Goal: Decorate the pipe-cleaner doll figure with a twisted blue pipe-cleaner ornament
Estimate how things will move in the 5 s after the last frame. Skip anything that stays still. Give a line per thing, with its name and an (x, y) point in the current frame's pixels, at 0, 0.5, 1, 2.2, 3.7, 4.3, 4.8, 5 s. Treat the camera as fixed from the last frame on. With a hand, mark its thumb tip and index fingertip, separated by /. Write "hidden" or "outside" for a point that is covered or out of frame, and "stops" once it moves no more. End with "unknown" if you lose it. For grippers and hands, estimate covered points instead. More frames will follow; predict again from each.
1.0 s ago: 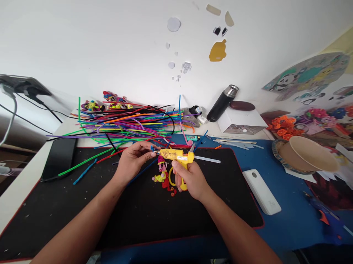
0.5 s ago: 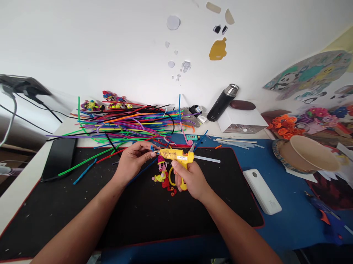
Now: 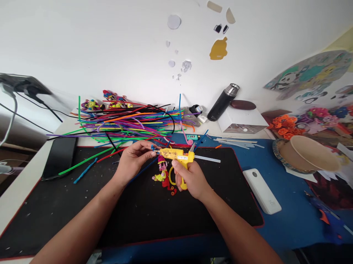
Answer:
right hand: (172, 160)/(177, 179) (171, 160)/(177, 178) (171, 159)/(180, 182) (175, 158)/(174, 173) (171, 160)/(177, 176) stops

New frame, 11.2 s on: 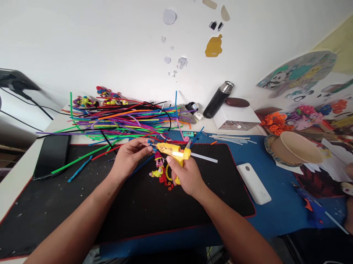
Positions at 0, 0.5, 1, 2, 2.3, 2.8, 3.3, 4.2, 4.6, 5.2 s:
yellow hot glue gun: (176, 153) (177, 152) (175, 152) (178, 151) (178, 151) (178, 151) (178, 151) (204, 152) (212, 158) (210, 161)
twisted blue pipe-cleaner ornament: (153, 146) (153, 146) (154, 147) (155, 147) (155, 147) (155, 147) (155, 147) (144, 139) (149, 143) (154, 153)
left hand: (153, 149)/(149, 144) (154, 150)/(150, 144) (154, 149)/(150, 145) (155, 150)/(152, 146) (155, 150)/(153, 146) (155, 150)/(153, 146) (155, 150)/(153, 146) (145, 142)/(141, 139) (149, 144)/(145, 142) (153, 158)/(153, 151)
right hand: (166, 157)/(174, 174) (166, 156)/(173, 173) (165, 156)/(173, 173) (165, 154)/(173, 171) (165, 154)/(173, 172) (166, 154)/(173, 171) (166, 154)/(174, 171) (203, 151)/(194, 159) (212, 154)/(203, 161) (211, 167)/(211, 176)

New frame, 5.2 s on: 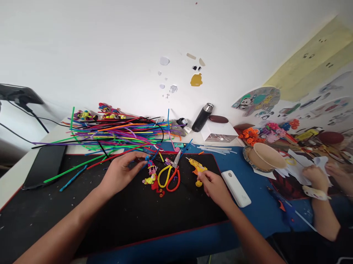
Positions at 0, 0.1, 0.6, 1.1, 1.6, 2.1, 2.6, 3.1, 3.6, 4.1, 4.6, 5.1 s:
twisted blue pipe-cleaner ornament: (149, 159) (151, 161) (152, 168) (152, 168) (152, 169) (152, 165) (153, 160) (153, 161) (152, 162) stops
left hand: (147, 163)/(148, 158) (149, 165)/(150, 160) (148, 172)/(153, 168) (146, 173)/(154, 168) (146, 173)/(154, 169) (148, 169)/(155, 166) (151, 163)/(153, 159) (151, 164)/(152, 160) (148, 164)/(150, 161) (147, 164)/(150, 163) stops
right hand: (198, 172)/(199, 181) (190, 170)/(191, 178) (161, 167)/(162, 171) (156, 170)/(155, 169) (155, 169)/(153, 168) (154, 169)/(154, 169) (158, 163)/(157, 165) stops

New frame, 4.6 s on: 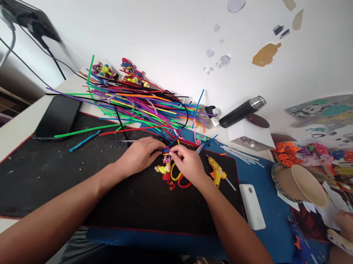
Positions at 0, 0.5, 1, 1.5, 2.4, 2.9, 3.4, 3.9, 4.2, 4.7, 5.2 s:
twisted blue pipe-cleaner ornament: (167, 150) (167, 151) (167, 150) (167, 150) (168, 149) (170, 149) (173, 150) (173, 151) stops
left hand: (160, 151)/(165, 150) (160, 151)/(166, 151) (160, 151)/(166, 150) (161, 151)/(165, 151) (163, 152)/(165, 151) (165, 152)/(167, 151) (167, 153)/(170, 152) (169, 154)/(171, 151) (169, 151)/(170, 151) (172, 152)/(174, 151) (172, 150)/(174, 152)
right hand: (172, 153)/(170, 154) (172, 154)/(171, 155) (172, 154)/(171, 154) (172, 153)/(172, 154) (172, 153)/(171, 154) (175, 154)/(174, 155) (177, 155)/(176, 155) stops

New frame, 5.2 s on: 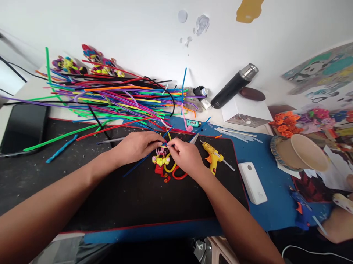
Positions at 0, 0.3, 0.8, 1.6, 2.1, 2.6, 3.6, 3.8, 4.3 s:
left hand: (161, 142)/(165, 143) (163, 146)/(165, 144) (162, 142)/(164, 144) (162, 143)/(163, 144) (163, 143)/(163, 145) (161, 142)/(155, 143) (162, 143)/(157, 147) stops

